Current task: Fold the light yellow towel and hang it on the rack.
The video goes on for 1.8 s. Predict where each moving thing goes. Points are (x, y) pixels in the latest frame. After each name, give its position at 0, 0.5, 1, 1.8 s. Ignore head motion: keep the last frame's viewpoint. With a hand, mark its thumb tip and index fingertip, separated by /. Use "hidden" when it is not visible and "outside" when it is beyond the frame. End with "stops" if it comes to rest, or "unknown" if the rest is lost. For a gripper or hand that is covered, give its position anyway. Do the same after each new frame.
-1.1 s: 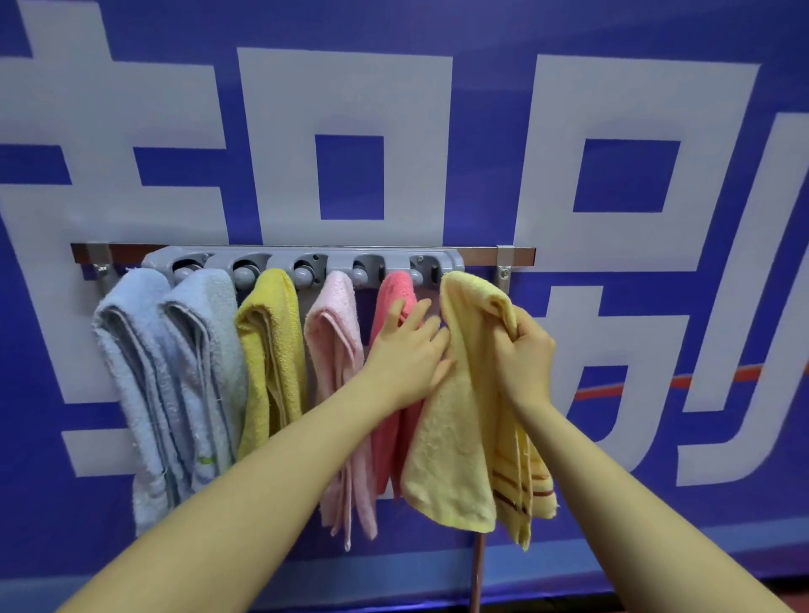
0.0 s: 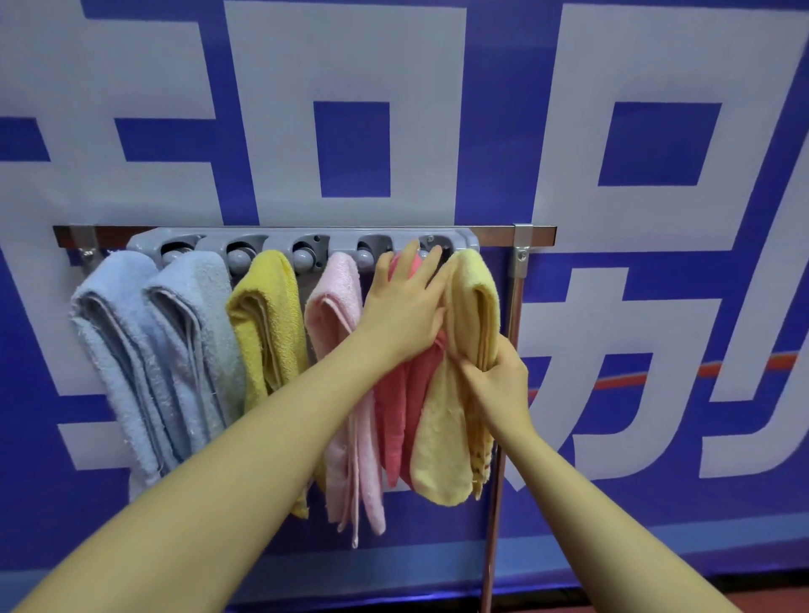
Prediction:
light yellow towel with brown stripes: (460, 377) (483, 385) (470, 390) (465, 371)
left hand: (437, 301)/(441, 268) (411, 359)/(411, 356) (444, 400)/(432, 380) (423, 377)/(427, 318)
right hand: (456, 349)/(463, 341) (507, 360)/(506, 358) (479, 351)/(480, 368) (465, 373)/(462, 348)

